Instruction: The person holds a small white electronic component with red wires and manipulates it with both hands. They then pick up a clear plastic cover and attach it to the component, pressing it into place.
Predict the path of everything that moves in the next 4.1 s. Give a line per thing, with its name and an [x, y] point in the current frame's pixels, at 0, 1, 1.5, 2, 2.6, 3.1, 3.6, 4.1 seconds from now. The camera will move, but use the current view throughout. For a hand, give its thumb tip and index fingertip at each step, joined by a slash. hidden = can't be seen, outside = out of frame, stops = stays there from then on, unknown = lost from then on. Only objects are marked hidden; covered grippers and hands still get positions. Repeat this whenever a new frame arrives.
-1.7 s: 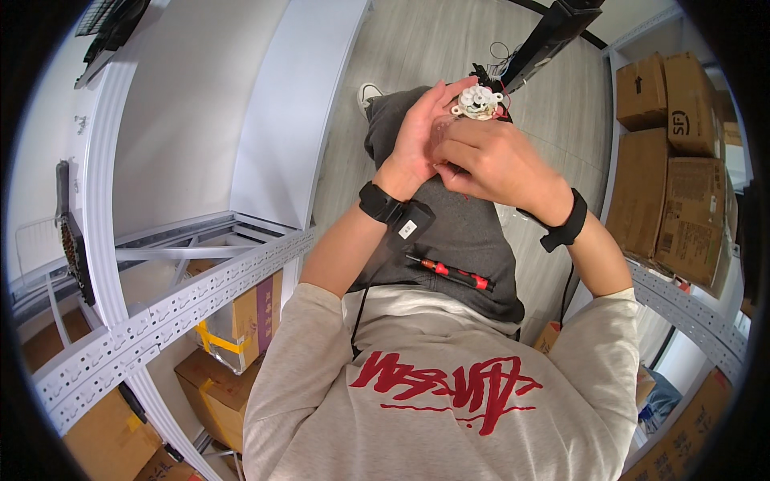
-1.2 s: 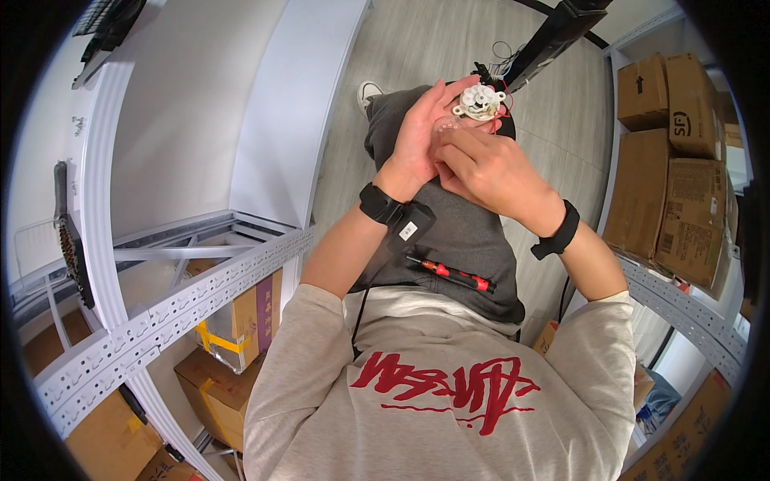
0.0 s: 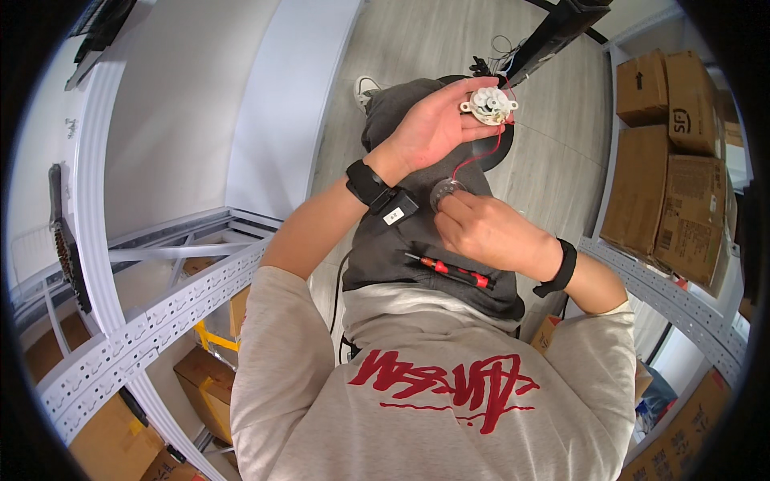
round clear plastic cover: [449, 196] [459, 206] [459, 206] [459, 206] [459, 206] [459, 206] [458, 204] [521, 134]
left hand: [464, 79]/[497, 82] [465, 77]/[499, 86] [462, 76]/[498, 85] [449, 70]/[495, 84] [446, 70]/[494, 82] [448, 70]/[495, 83] [452, 69]/[496, 84] [457, 74]/[496, 86]
right hand: [457, 232]/[459, 227] [468, 244]/[472, 239] [468, 238]/[475, 236] [456, 139]/[458, 127] [457, 138]/[457, 126] [465, 177]/[469, 158] [460, 231]/[447, 199] [509, 161]/[523, 117]

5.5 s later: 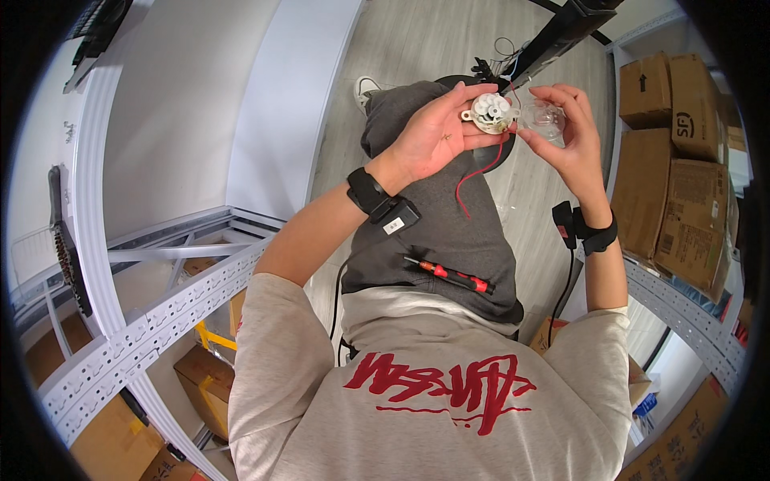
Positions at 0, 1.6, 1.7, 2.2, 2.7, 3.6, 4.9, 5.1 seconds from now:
round clear plastic cover: [540, 121] [493, 113] stops
left hand: [461, 81]/[499, 89] [464, 86]/[497, 90] [466, 88]/[497, 90] [464, 87]/[496, 91] [466, 90]/[496, 90] [473, 99]/[494, 92] unknown
right hand: [523, 133]/[533, 93] [491, 137]/[495, 91] [492, 137]/[498, 90] [495, 136]/[501, 88] stops

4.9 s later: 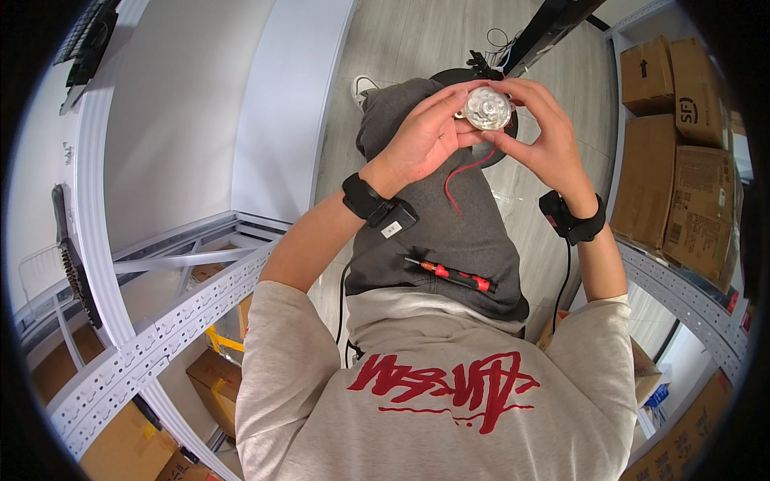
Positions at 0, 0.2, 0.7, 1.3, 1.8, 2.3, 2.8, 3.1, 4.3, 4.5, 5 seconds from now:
round clear plastic cover: [487, 108] [487, 108] [487, 109] [487, 108] [488, 108] [488, 107] [518, 91] [525, 94] [504, 110] [492, 113] [491, 110]
right hand: [496, 131]/[497, 86] [495, 132]/[497, 86] [496, 132]/[497, 87] [494, 130]/[497, 86] [497, 132]/[498, 87] [496, 132]/[498, 87] [520, 118]/[525, 68] [543, 112]/[526, 67] [506, 131]/[499, 76] [498, 135]/[491, 76] [497, 134]/[488, 76]

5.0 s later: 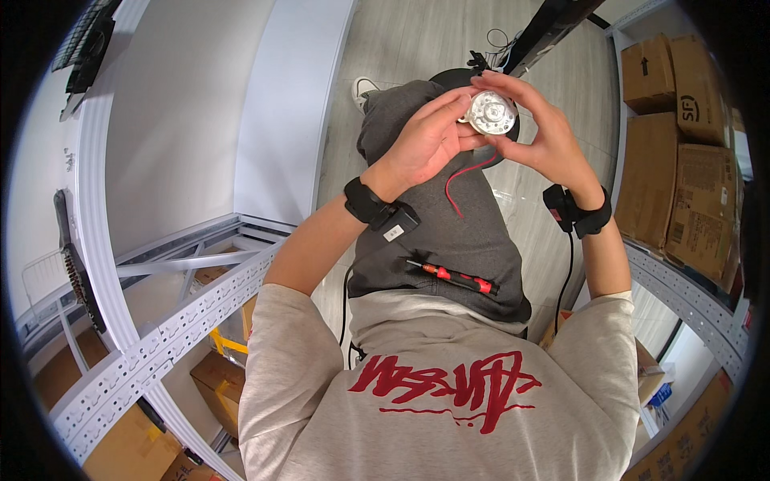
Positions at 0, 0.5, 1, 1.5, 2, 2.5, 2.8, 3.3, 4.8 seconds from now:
round clear plastic cover: [492, 112] [493, 113] [491, 110] [491, 109] [491, 110] [492, 112] [491, 113] [492, 113] [537, 116]
right hand: [498, 136]/[488, 78] [497, 136]/[487, 78] [492, 134]/[492, 77] [491, 133]/[496, 76] [490, 135]/[495, 77] [496, 136]/[492, 78] [493, 138]/[493, 78] [492, 137]/[502, 91] [536, 127]/[526, 94]

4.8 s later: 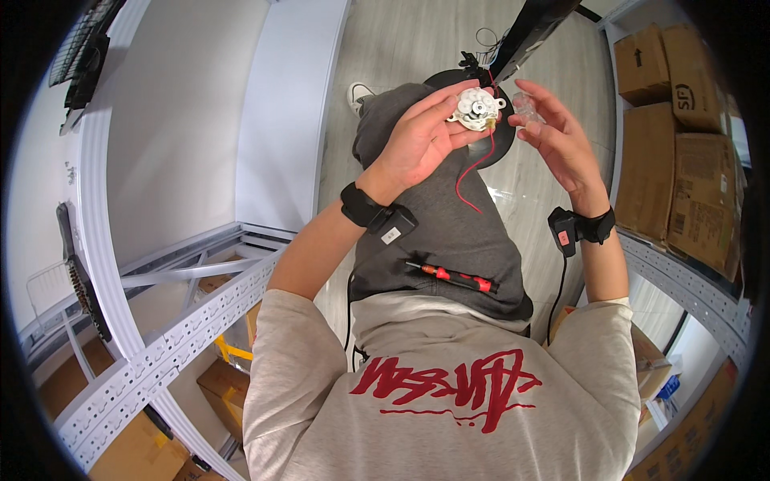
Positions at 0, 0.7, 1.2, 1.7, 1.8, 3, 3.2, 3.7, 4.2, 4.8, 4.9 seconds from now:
round clear plastic cover: [528, 113] [522, 153] [516, 155] [516, 156] [515, 156] [516, 155] [516, 156] [518, 158] [516, 159] [521, 172] [519, 174]
left hand: [451, 95]/[477, 84] [451, 96]/[475, 82] [462, 111]/[470, 78] [466, 114]/[471, 79] [467, 113]/[472, 79] [474, 124]/[472, 82] [473, 125]/[472, 83] [476, 124]/[471, 84] [476, 124]/[473, 85] [474, 118]/[469, 79] [475, 117]/[470, 79]
right hand: [528, 123]/[516, 92] [495, 119]/[503, 126] [486, 119]/[497, 122] [487, 120]/[496, 123] [488, 121]/[496, 124] [490, 117]/[496, 121] [489, 118]/[498, 121] [493, 115]/[499, 124] [488, 119]/[499, 124] [490, 137]/[492, 143] [488, 143]/[489, 146]

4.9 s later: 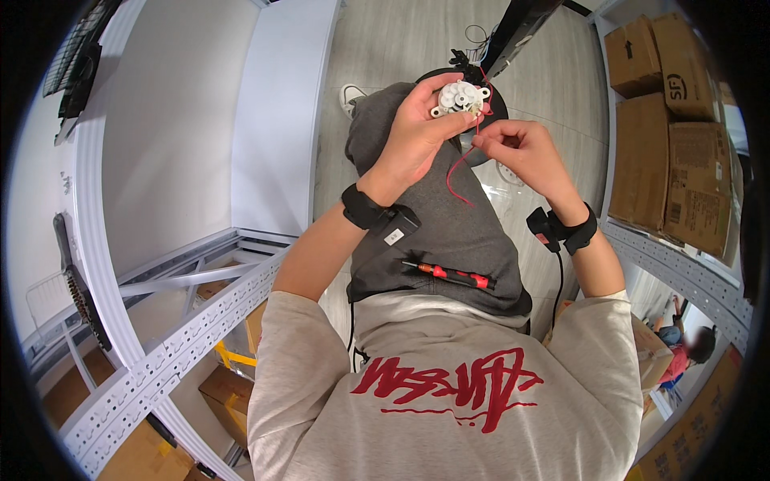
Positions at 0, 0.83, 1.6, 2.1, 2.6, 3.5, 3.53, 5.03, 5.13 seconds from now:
round clear plastic cover: [513, 170] hidden [515, 144] [513, 125] [495, 118] [470, 104] [470, 104] [463, 101] [464, 100]
left hand: [466, 114]/[461, 77] [468, 115]/[461, 77] [470, 117]/[463, 79] [470, 118]/[464, 79] [468, 120]/[463, 80] [446, 103]/[462, 80] [444, 102]/[462, 81] [435, 86]/[467, 86] [437, 86]/[467, 85]
right hand: [481, 140]/[482, 142] [472, 153]/[479, 146] [492, 129]/[483, 111] [500, 127]/[495, 97] [488, 140]/[485, 88] [473, 127]/[475, 76] [472, 127]/[474, 76] [460, 123]/[469, 76] [460, 123]/[469, 75]

